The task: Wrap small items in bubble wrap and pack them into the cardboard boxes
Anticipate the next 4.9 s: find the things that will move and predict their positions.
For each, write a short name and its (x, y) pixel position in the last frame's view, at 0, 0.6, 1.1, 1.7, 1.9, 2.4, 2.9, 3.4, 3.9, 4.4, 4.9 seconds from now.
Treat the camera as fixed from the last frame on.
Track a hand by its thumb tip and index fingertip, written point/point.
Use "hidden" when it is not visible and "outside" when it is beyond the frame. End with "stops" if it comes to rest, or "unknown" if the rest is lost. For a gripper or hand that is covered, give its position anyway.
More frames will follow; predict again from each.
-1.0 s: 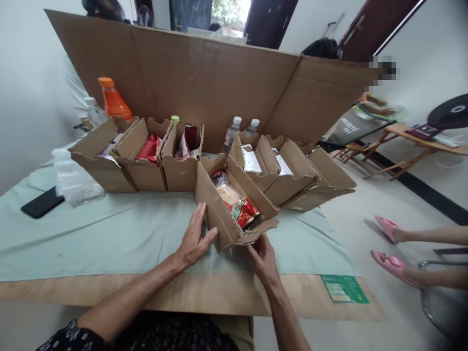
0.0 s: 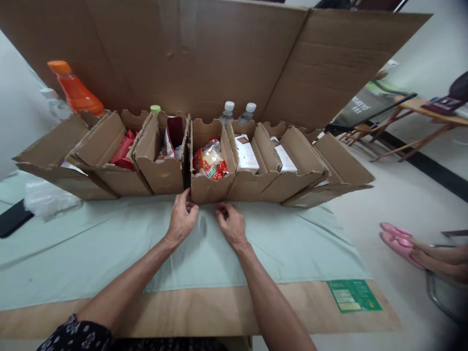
cardboard box with clear and red snack packet: (212, 164) (203, 154) stops
cardboard box with maroon and white pouch: (165, 154) (165, 154) (165, 154) (165, 154) (165, 155) (163, 179) (184, 254) (203, 218) (213, 204) stops
bubble wrap sheet: hidden hidden hidden hidden hidden hidden hidden hidden hidden (41, 193) outside
left hand: (195, 205)/(192, 188) (173, 262)/(182, 249) (167, 272)/(174, 261) (166, 274)/(172, 269) (164, 272)/(171, 268) (132, 268)/(129, 252) (123, 285)/(103, 249) (164, 254)/(157, 221) (119, 247)/(126, 237) (38, 190)/(32, 183) outside
right hand: (219, 211)/(216, 207) (221, 208)/(215, 205) (209, 230)/(206, 219) (199, 239)/(193, 228) (170, 195)/(171, 168) (165, 209)/(163, 205) (254, 331)/(275, 281) (225, 249)/(232, 228) (233, 255)/(242, 236) (234, 250)/(243, 234) (236, 257)/(243, 240)

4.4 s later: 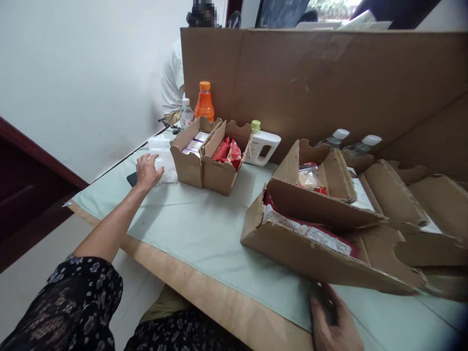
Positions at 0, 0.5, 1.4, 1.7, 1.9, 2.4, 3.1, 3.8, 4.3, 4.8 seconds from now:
bubble wrap sheet: (162, 170) (150, 187) (229, 282) (251, 287) (258, 283) (249, 280) (253, 280) (219, 258) (215, 243) (213, 258)
left hand: (162, 167)/(161, 161) (141, 193)/(139, 195) (196, 254)/(194, 250) (216, 259)/(212, 237) (216, 257)/(216, 233) (228, 263)/(235, 263) (223, 253)/(219, 252) (208, 304)/(221, 271) (201, 257)/(205, 241) (202, 273)/(210, 264)
right hand: (313, 295)/(321, 282) (325, 306)/(332, 291) (263, 294)/(262, 278) (299, 309)/(297, 291) (311, 308)/(316, 292) (270, 298)/(264, 284) (293, 305)/(291, 294) (236, 300)/(227, 289) (236, 295)/(223, 276) (227, 273)/(217, 268)

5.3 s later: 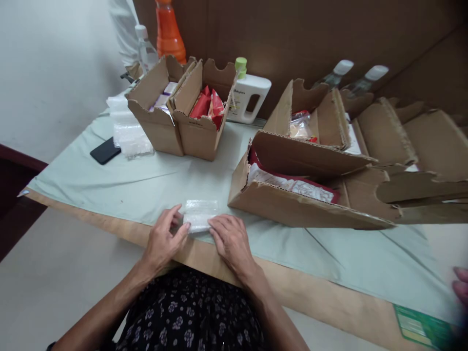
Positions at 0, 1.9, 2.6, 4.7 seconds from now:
cardboard box with maroon and white pouch: (306, 185) (306, 185) (315, 183) (261, 202)
bubble wrap sheet: (200, 216) (366, 175) (286, 175) (264, 193)
left hand: (187, 223)/(183, 207) (309, 212)/(321, 189) (298, 205)/(292, 201) (225, 222)/(216, 192)
right hand: (213, 228)/(205, 224) (421, 186)/(413, 178) (298, 164)/(312, 176) (263, 244)/(266, 226)

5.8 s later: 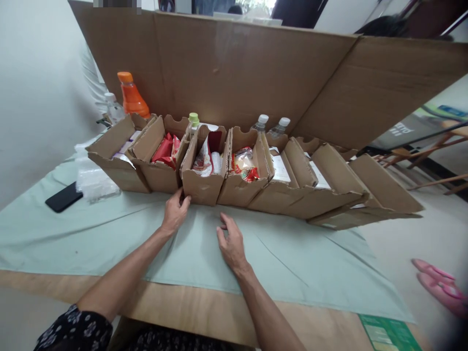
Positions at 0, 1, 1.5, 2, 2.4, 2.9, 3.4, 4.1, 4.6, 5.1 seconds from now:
cardboard box with maroon and white pouch: (205, 166) (207, 145) stops
cardboard box with red snack bags: (164, 154) (164, 154) (161, 152) (164, 243) (198, 259) (236, 211) stops
bubble wrap sheet: hidden hidden hidden hidden hidden hidden (96, 180) (76, 188) (124, 235) (182, 293)
left hand: (189, 197)/(189, 190) (185, 197)/(188, 190) (120, 248)/(126, 242) (114, 263)/(105, 238) (153, 277)/(157, 258) (169, 230)/(172, 213) (89, 182)/(91, 179) (60, 194)/(61, 196) unknown
right hand: (219, 228)/(217, 213) (213, 222)/(209, 217) (167, 165)/(165, 160) (225, 259)/(215, 251) (233, 297)/(234, 271) (255, 250)/(263, 241) (252, 258)/(257, 248) (253, 257)/(254, 249) (179, 298)/(193, 249) (221, 286)/(219, 274)

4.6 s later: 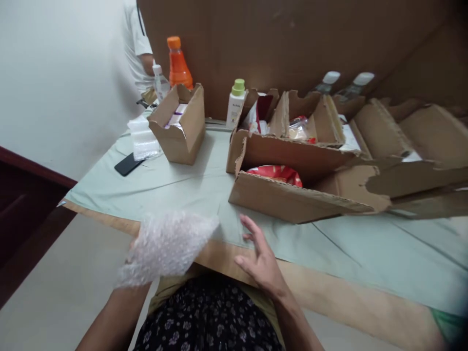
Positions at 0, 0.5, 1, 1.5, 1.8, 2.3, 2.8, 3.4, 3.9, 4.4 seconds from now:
bubble wrap sheet: (183, 197) (235, 250) (259, 240) (256, 241) (267, 243) (253, 255) (226, 228) (214, 210) (214, 215) (215, 219)
right hand: (233, 252)/(241, 217) (274, 250)/(269, 241) (305, 242)/(304, 232) (247, 244)/(243, 229) (318, 264)/(314, 251) (297, 260)/(295, 258) (247, 253)/(250, 230) (242, 250)/(237, 233) (231, 239)/(221, 238) (227, 245)/(219, 239)

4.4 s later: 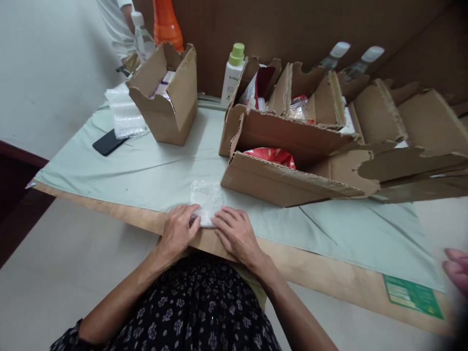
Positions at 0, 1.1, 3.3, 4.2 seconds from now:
cardboard box with red snack bags: (294, 161) (294, 161) (298, 169) (182, 161)
bubble wrap sheet: (207, 203) (208, 235) (339, 166) (195, 137)
left hand: (196, 216)/(200, 208) (201, 234)/(202, 218) (212, 236)/(195, 179) unknown
right hand: (219, 228)/(211, 222) (217, 240)/(215, 222) (318, 234)/(339, 196) (212, 153)/(224, 131)

